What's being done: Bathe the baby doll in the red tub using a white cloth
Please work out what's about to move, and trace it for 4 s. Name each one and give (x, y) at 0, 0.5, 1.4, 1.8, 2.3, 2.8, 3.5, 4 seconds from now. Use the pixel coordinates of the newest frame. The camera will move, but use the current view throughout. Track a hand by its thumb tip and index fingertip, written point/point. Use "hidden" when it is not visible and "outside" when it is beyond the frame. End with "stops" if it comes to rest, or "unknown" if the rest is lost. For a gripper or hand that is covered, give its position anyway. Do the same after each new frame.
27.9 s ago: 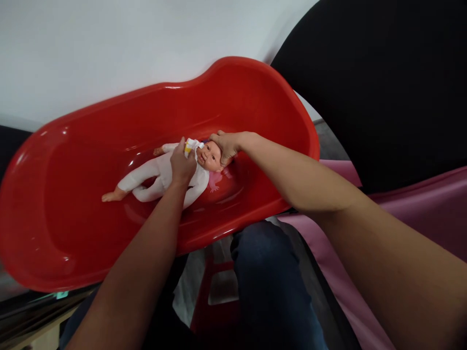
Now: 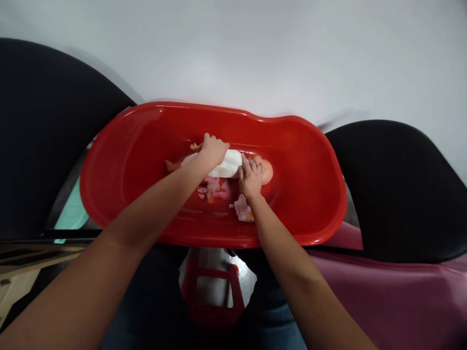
white cloth: (244, 208) (244, 208) (253, 194) (257, 165) (268, 167) (266, 162) (271, 170) (265, 181)
left hand: (227, 153)/(231, 147) (230, 170)/(236, 149) stops
right hand: (240, 167)/(241, 153) (241, 167)/(240, 154) (252, 192)/(247, 182) (255, 168)/(256, 157) (271, 164)/(274, 166) (266, 163)/(268, 154) (271, 170)/(267, 171) (254, 177)/(255, 177)

